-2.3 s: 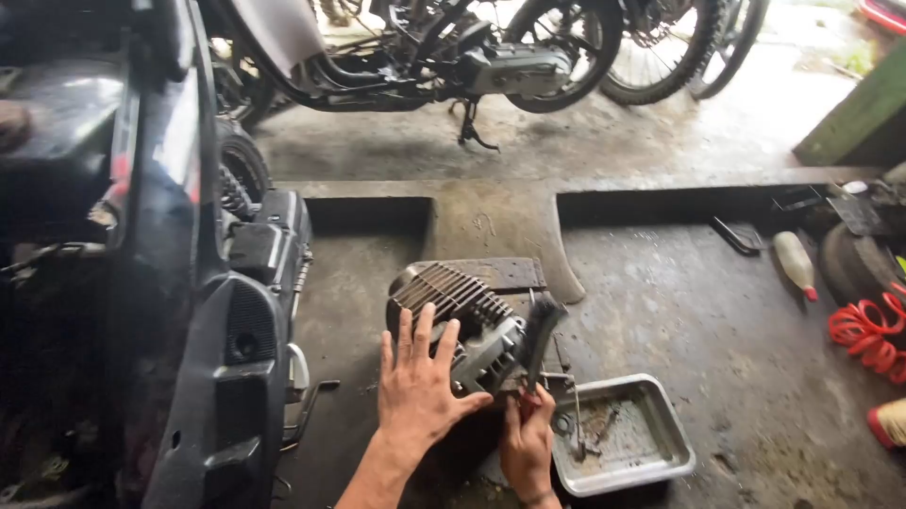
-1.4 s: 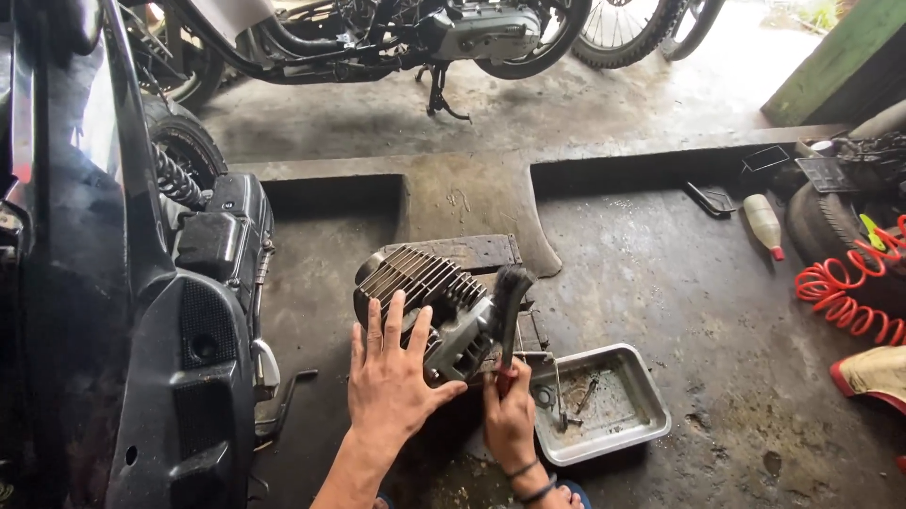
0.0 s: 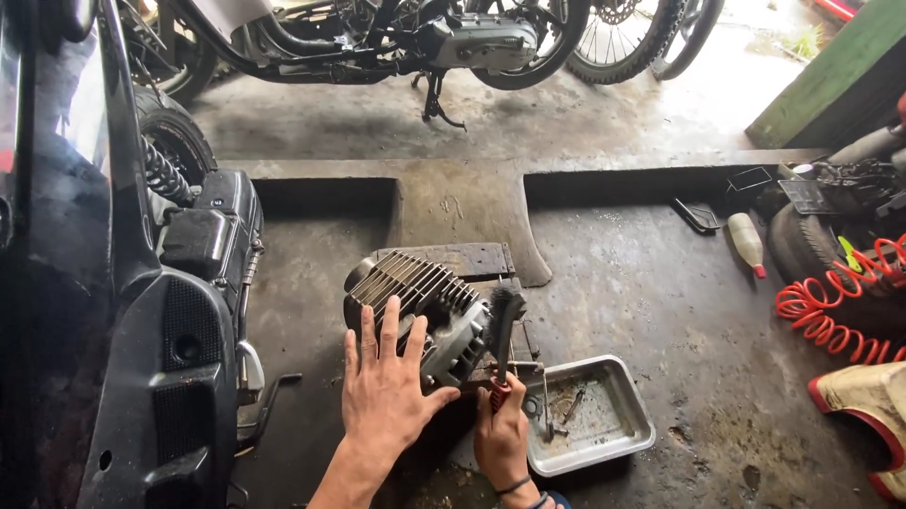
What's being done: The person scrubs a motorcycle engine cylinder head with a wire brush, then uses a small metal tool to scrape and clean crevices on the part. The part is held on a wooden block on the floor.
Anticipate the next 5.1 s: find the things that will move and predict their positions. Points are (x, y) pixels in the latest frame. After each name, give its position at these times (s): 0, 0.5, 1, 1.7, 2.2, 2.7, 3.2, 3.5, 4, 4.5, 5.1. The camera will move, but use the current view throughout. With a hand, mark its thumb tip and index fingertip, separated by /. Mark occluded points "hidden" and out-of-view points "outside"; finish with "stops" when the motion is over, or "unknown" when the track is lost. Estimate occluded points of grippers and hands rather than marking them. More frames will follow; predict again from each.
wire brush with red handle: (504, 349) (494, 329) (496, 334) (486, 333) (488, 320) (492, 330) (495, 344) (494, 340) (492, 335) (487, 315) (488, 313)
right hand: (484, 391)/(499, 376) (481, 380)/(494, 349) (489, 387)/(500, 358) (483, 388)/(491, 361) (483, 371)/(491, 348) (485, 385)/(498, 358) (488, 401)/(501, 372) (489, 396)/(500, 372) (488, 390)/(499, 367) (488, 369)/(492, 355) (491, 372)/(494, 355)

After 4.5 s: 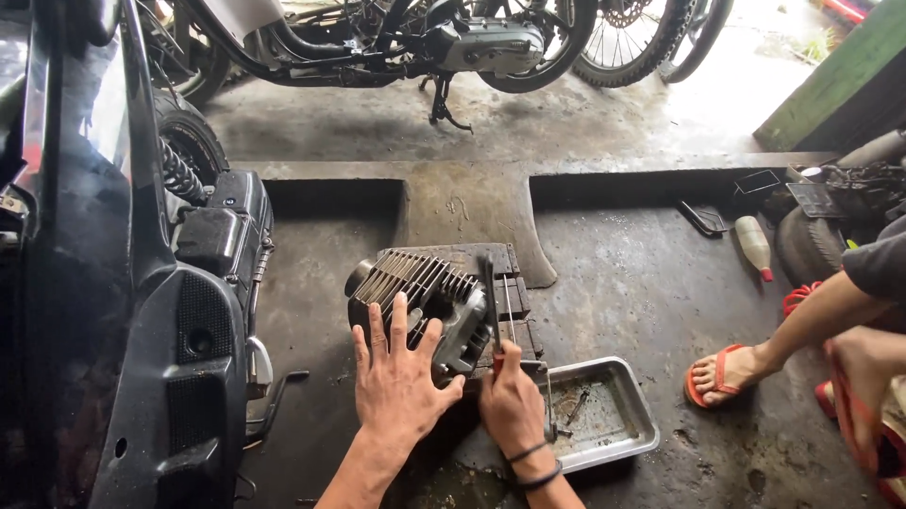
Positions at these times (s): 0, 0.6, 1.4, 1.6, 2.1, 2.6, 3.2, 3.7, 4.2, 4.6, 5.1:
wire brush with red handle: (493, 314) (494, 312) (494, 312) (492, 308) (499, 317) (513, 347) (569, 336) (574, 344) (572, 344) (558, 362) (535, 361)
left hand: (461, 384)/(437, 321) (462, 384)/(437, 321) (462, 381)/(440, 320) (462, 381)/(438, 320) (463, 382)/(439, 320) (461, 383)/(438, 323) (487, 380)/(472, 326) (506, 371)/(493, 330) (507, 371)/(498, 332) (465, 355)/(449, 313) (469, 369)/(446, 313)
right hand: (493, 368)/(497, 354) (496, 371)/(499, 354) (494, 364)/(501, 348) (491, 357)/(499, 342) (497, 366)/(503, 353) (515, 392)/(523, 372) (566, 396)/(576, 373) (572, 399)/(585, 378) (577, 398)/(582, 380) (578, 413)/(578, 383) (562, 412)/(556, 375)

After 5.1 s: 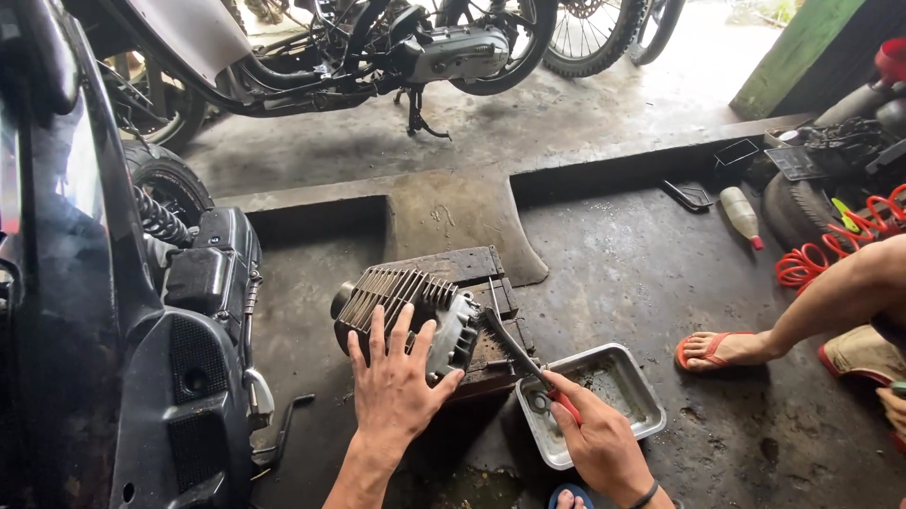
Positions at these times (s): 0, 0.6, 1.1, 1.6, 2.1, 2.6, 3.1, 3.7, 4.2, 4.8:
wire brush with red handle: (524, 359) (522, 366) (522, 367) (521, 367) (522, 366) (521, 365) (511, 353) (480, 312) (483, 320) (488, 331)
left hand: (460, 375)/(431, 323) (460, 374)/(435, 329) (460, 373)/(438, 329) (459, 373)/(438, 330) (459, 373)/(438, 331) (460, 374)/(438, 329) (460, 393)/(437, 329) stops
right hand: (554, 407)/(545, 371) (552, 413)/(545, 379) (552, 416)/(545, 381) (551, 418)/(545, 382) (551, 418)/(544, 381) (553, 416)/(543, 380) (543, 406)/(534, 366) (495, 358)/(494, 322) (488, 371)/(497, 337) (484, 380)/(500, 346)

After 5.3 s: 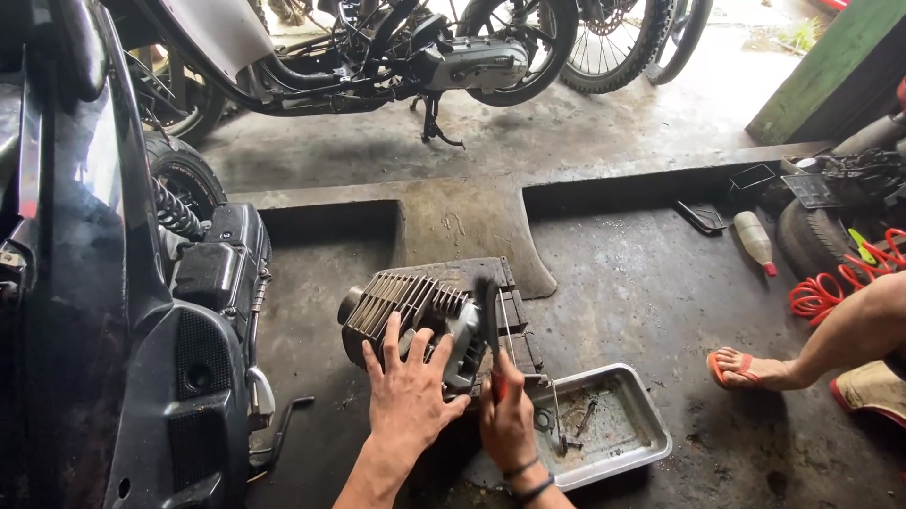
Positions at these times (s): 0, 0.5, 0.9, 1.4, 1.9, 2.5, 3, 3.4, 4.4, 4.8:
wire brush with red handle: (493, 336) (496, 325) (501, 344) (499, 340) (495, 341) (494, 339) (492, 335) (485, 315) (490, 331) (496, 339)
right hand: (486, 383)/(503, 354) (487, 374)/(505, 345) (493, 393)/(512, 359) (490, 390)/(508, 354) (489, 389)/(507, 355) (489, 387)/(506, 350) (492, 380)/(504, 345) (489, 362)/(498, 330) (494, 380)/(499, 345) (498, 384)/(506, 351)

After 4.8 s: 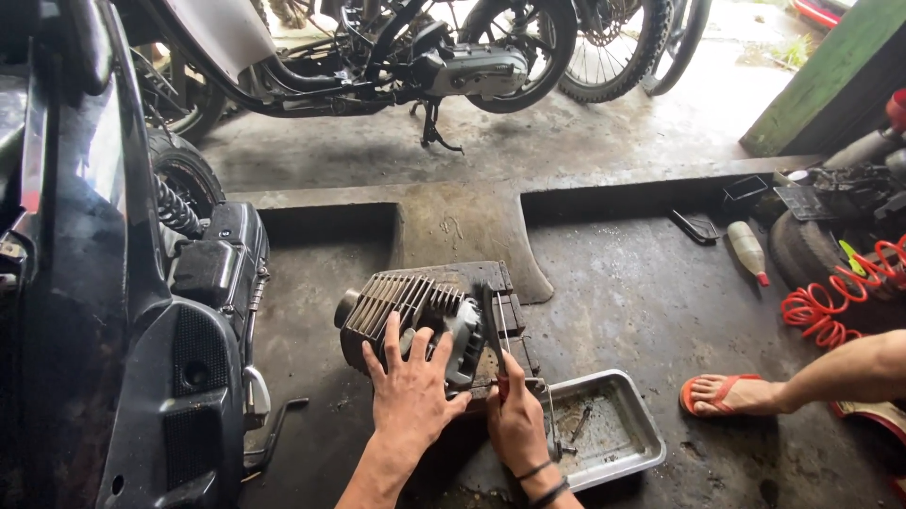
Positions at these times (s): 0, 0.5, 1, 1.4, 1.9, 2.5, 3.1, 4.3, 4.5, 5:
wire brush with red handle: (494, 342) (489, 325) (485, 320) (488, 333) (486, 316) (486, 331) (487, 318) (485, 325) (482, 305) (493, 334)
right hand: (496, 388)/(504, 355) (493, 371)/(497, 343) (488, 365)/(496, 340) (492, 380)/(497, 348) (482, 362)/(494, 331) (492, 377)/(497, 342) (487, 364)/(494, 336) (495, 376)/(496, 338) (482, 359)/(490, 322) (494, 377)/(500, 343)

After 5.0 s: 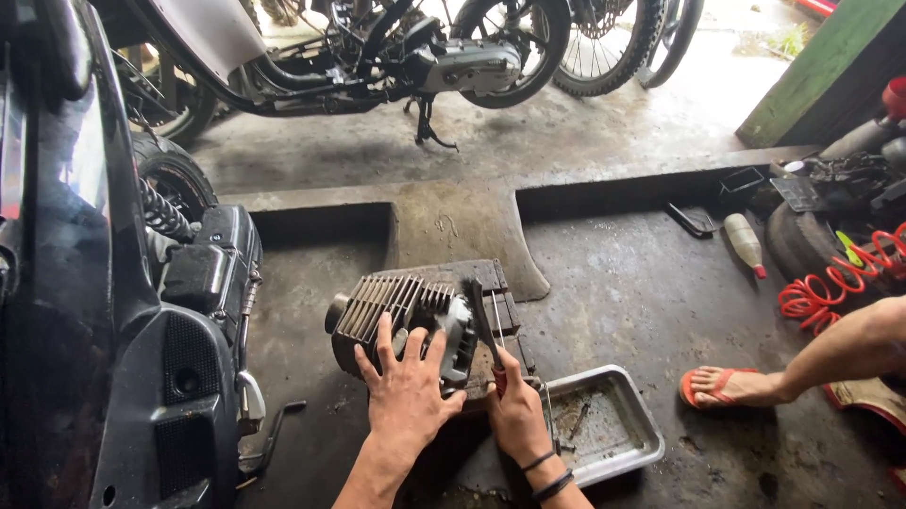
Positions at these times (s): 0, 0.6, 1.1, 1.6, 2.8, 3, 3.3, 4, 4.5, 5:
wire brush with red handle: (487, 336) (483, 329) (490, 344) (478, 318) (479, 312) (483, 321) (483, 325) (590, 330) (567, 361) (529, 378)
left hand: (467, 403)/(442, 331) (467, 404)/(442, 331) (467, 404)/(442, 333) (467, 403)/(442, 330) (467, 404)/(442, 333) (468, 402)/(443, 331) (468, 404)/(443, 327) (468, 391)/(439, 322) (437, 393)/(412, 328) (438, 395)/(413, 332)
right hand: (489, 380)/(495, 345) (490, 376)/(493, 342) (487, 387)/(498, 356) (480, 365)/(486, 335) (484, 368)/(488, 329) (487, 376)/(490, 337) (489, 378)/(490, 339) (580, 376)/(579, 367) (569, 404)/(552, 399) (537, 429)/(528, 422)

